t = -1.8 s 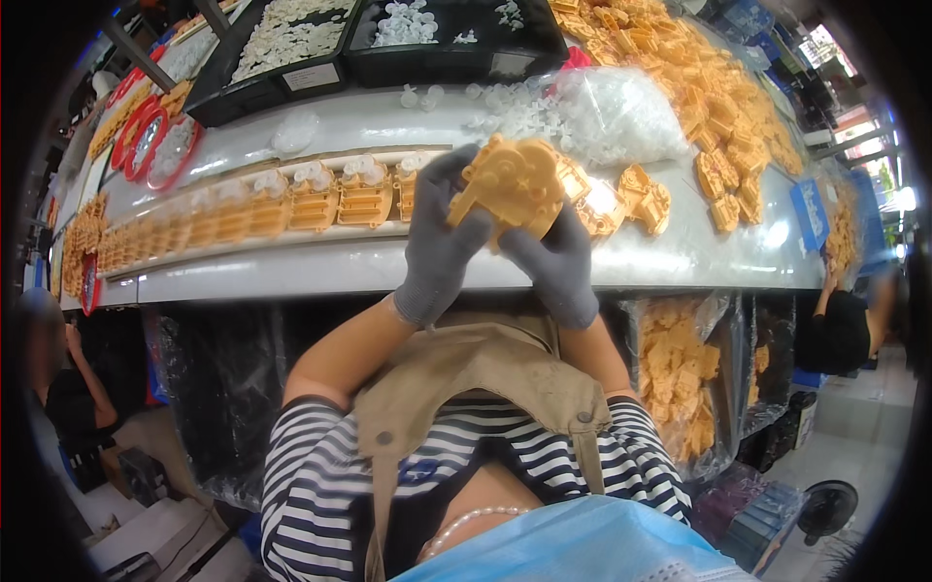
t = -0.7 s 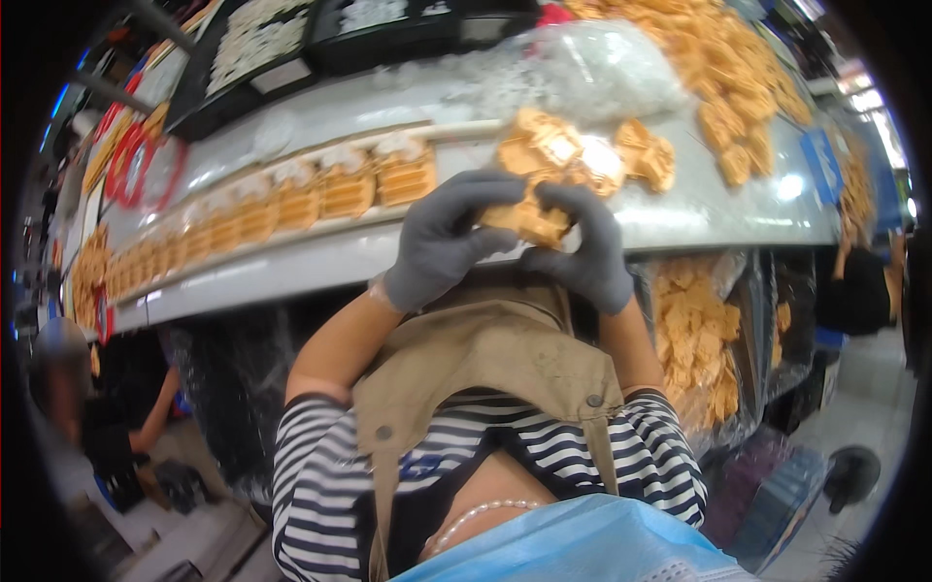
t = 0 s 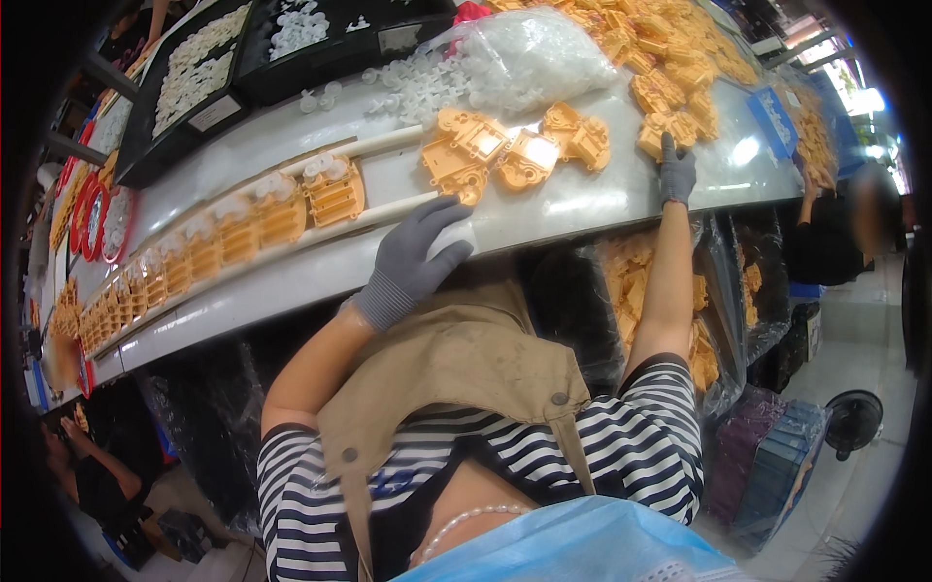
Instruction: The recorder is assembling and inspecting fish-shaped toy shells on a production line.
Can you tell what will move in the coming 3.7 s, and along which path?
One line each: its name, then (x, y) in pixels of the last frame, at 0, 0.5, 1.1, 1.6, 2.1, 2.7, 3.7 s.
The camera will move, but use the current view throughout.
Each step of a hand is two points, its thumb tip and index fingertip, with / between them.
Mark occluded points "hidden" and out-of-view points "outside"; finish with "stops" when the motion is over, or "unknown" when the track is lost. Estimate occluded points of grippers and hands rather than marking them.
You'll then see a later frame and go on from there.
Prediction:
orange assembled toy shell: (663, 135) (633, 119) (633, 119) hidden hidden hidden hidden
orange toy shell with white gears: (333, 189) (337, 183) (369, 179) (384, 183) (377, 177) (426, 211) (376, 246)
orange toy shell with white gears: (280, 211) (280, 211) (301, 199) (292, 190) stops
orange shell cover half: hidden hidden hidden (381, 165) (372, 167) (419, 213) (373, 247)
left hand: (465, 248)/(465, 210) (361, 224)/(349, 192) (344, 203)/(324, 173) (344, 160)/(356, 157) (364, 152)/(377, 151) (441, 238)/(426, 176) (329, 266)/(357, 201)
right hand: (665, 135)/(679, 147) (601, 143)/(616, 148) (647, 114)/(646, 123) (408, 164)/(416, 176) (402, 172)/(410, 177) (439, 156)/(436, 173) (393, 307)/(391, 208)

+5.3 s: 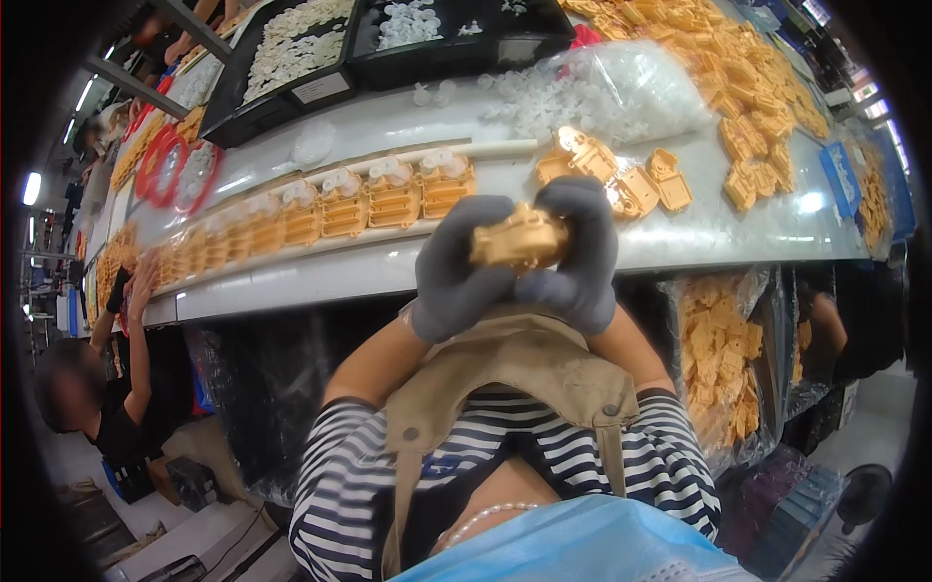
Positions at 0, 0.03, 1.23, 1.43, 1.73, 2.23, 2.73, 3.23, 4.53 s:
orange toy shell with white gears: (518, 239) (524, 243) (508, 195) (509, 206) (526, 230) (538, 248) (535, 262) (531, 251) (752, 186)
orange shell cover half: (518, 239) (524, 243) (514, 195) (513, 205) (528, 229) (538, 247) (533, 263) (530, 251) hidden
left hand: (514, 273)/(494, 201) (520, 280)/(503, 209) (515, 226)/(492, 169) (483, 212)/(475, 156) (520, 240)/(520, 202) (515, 250)/(518, 214) (520, 274)/(520, 235) (526, 265)/(519, 227) (552, 238)/(552, 208)
right hand: (503, 276)/(546, 206) (504, 279)/(549, 210) (693, 184)/(619, 144) (545, 233)/(548, 170) (524, 249)/(542, 206) (536, 288)/(550, 218) (528, 301)/(540, 227) (531, 274)/(546, 206) (702, 168)/(706, 151)

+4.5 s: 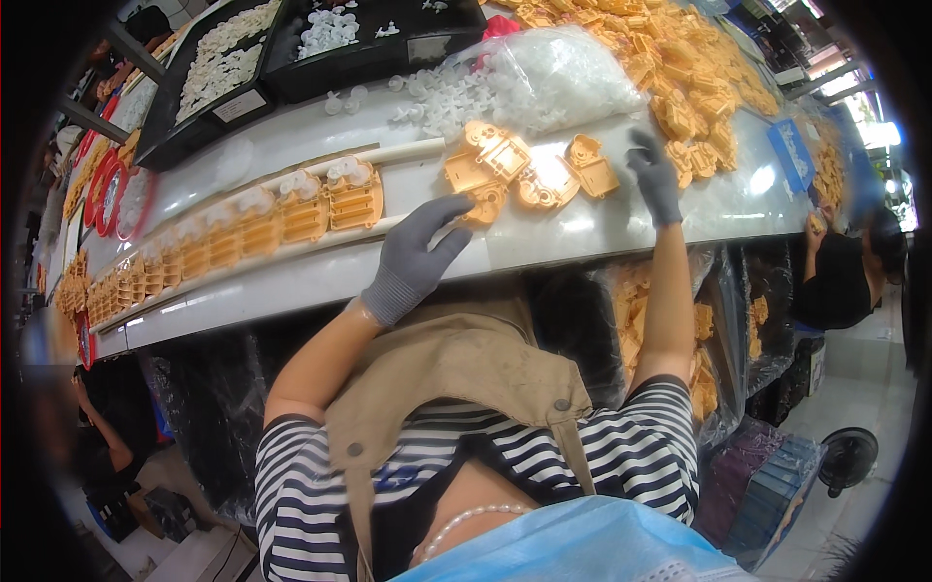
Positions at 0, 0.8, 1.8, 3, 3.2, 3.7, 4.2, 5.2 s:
orange toy shell with white gears: (354, 194) (378, 184) (382, 190) (400, 262) (386, 255) (395, 287) (399, 286) (463, 223)
orange shell cover half: (591, 166) (555, 154) (387, 178) (416, 256) (403, 249) (413, 281) (414, 282) (465, 222)
left hand: (461, 235)/(461, 204) (419, 241)/(408, 206) (372, 164)/(374, 162) (434, 281)/(415, 227) (407, 265)/(389, 205) (407, 295)/(405, 246) (410, 285)/(405, 251) (468, 236)/(462, 189)
right hand: (634, 150)/(639, 132) (583, 152)/(572, 144) (414, 181)/(422, 186) (431, 266)/(427, 215) (428, 266)/(433, 199) (426, 319)/(429, 238) (429, 294)/(425, 254) (476, 249)/(493, 196)

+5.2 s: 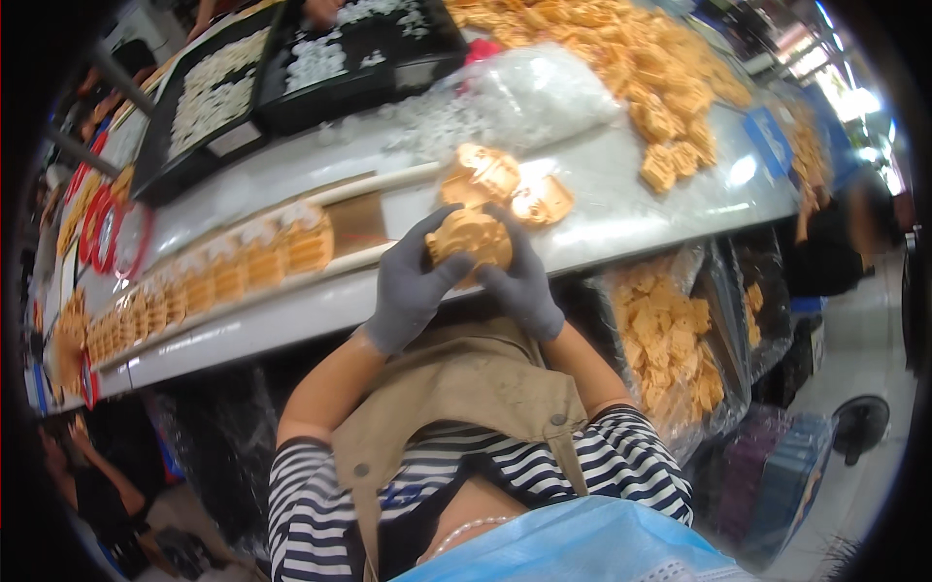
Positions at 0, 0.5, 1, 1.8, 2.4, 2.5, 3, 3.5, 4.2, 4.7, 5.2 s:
orange toy shell with white gears: (469, 240) (676, 165) (659, 166) (659, 166) hidden hidden hidden hidden hidden hidden hidden
orange toy shell with white gears: (306, 237) (306, 237) (346, 218) (372, 214) (381, 214) (382, 213) (394, 232) (404, 243) (393, 247) (373, 258) (376, 263)
orange shell cover half: (469, 240) (676, 166) hidden hidden hidden hidden hidden hidden hidden hidden hidden
orange shell cover half: (540, 199) (540, 199) (540, 199) (406, 205) (385, 201) (386, 202) (399, 223) (407, 236) (429, 215) (385, 245) (383, 254)
left hand: (473, 253)/(462, 208) (386, 249)/(353, 210) (397, 260)/(355, 224) (338, 196)/(339, 187) (378, 192)/(362, 175) (380, 193)/(367, 177) (381, 198)/(397, 191) (382, 202)/(405, 201) (363, 214)/(390, 198) (336, 214)/(372, 207) (357, 221)/(378, 214)
right hand: (479, 266)/(491, 213) (711, 145)/(715, 159) (603, 173)/(601, 151) (438, 207)/(442, 212) (402, 206)/(409, 210) (405, 208)/(411, 208) (429, 221)/(427, 225) (434, 230)/(429, 232) (460, 214)/(435, 213) (414, 240)/(405, 241) (409, 242)/(406, 249)

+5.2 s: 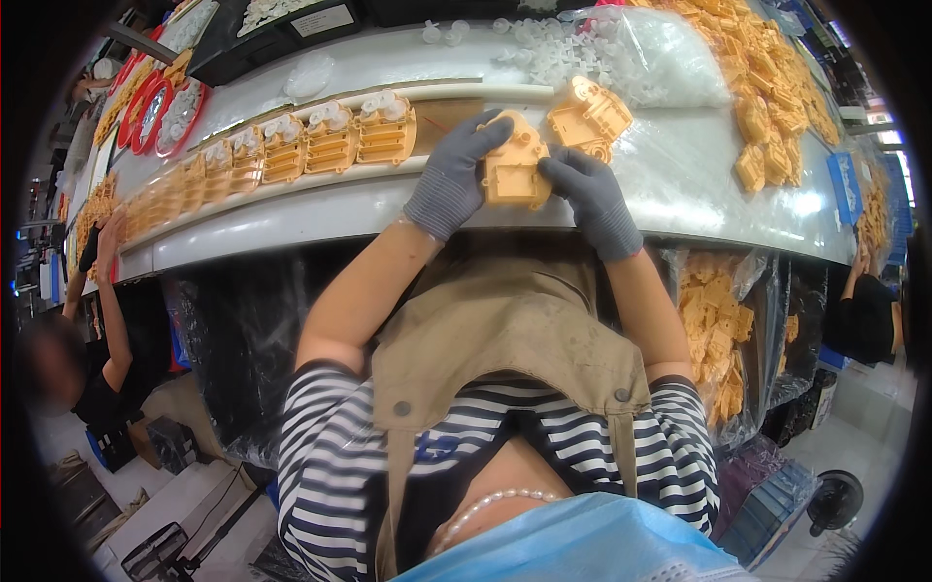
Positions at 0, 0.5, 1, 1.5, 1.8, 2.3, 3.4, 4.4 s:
orange toy shell with white gears: (513, 166) (538, 186) (550, 196) (576, 203) (594, 204) (557, 164) (550, 162) (724, 104)
orange shell cover half: (515, 160) (538, 186) (550, 196) (576, 203) (594, 204) (557, 164) (550, 162) (724, 104)
left hand: (503, 120)/(518, 121) (546, 184)/(535, 144) (568, 215)/(557, 167) (573, 235)/(586, 172) (587, 233)/(596, 173) (561, 198)/(564, 135) (539, 171)/(542, 125) (537, 160)/(517, 115)
right hand: (548, 156)/(536, 163) (572, 136)/(562, 132) (594, 131)/(571, 162) (643, 164)/(599, 169) (686, 175)/(608, 172) (681, 139)/(616, 128) (578, 154)/(573, 130) (720, 118)/(735, 113)

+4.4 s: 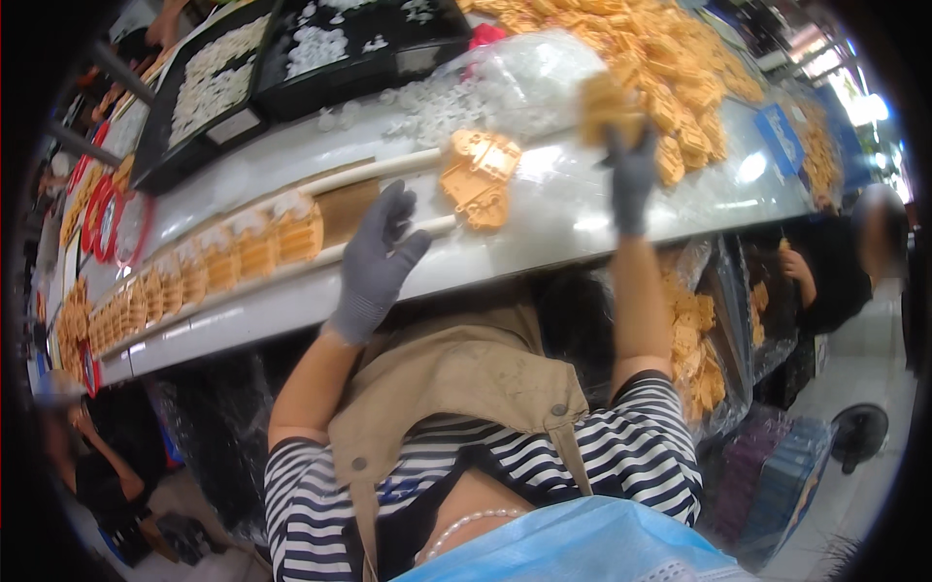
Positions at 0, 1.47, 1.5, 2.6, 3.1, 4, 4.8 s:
orange toy shell with white gears: (297, 228) (353, 207) (352, 209) (369, 226) (410, 261) (420, 265) (447, 253)
orange shell cover half: (486, 157) (395, 180) (387, 185) (383, 204) (423, 256) (428, 260) (448, 251)
left hand: (422, 230)/(400, 190) (310, 193)/(319, 179) (310, 190)/(322, 179) (353, 198)/(371, 185) (434, 278)/(410, 220) (405, 283)/(404, 230) (450, 287)/(427, 206)
right hand: (609, 127)/(628, 116) (417, 194)/(420, 197) (409, 195)/(414, 198) (405, 216)/(405, 177) (441, 215)/(436, 219) (436, 285)/(452, 230) (467, 269)/(479, 223)

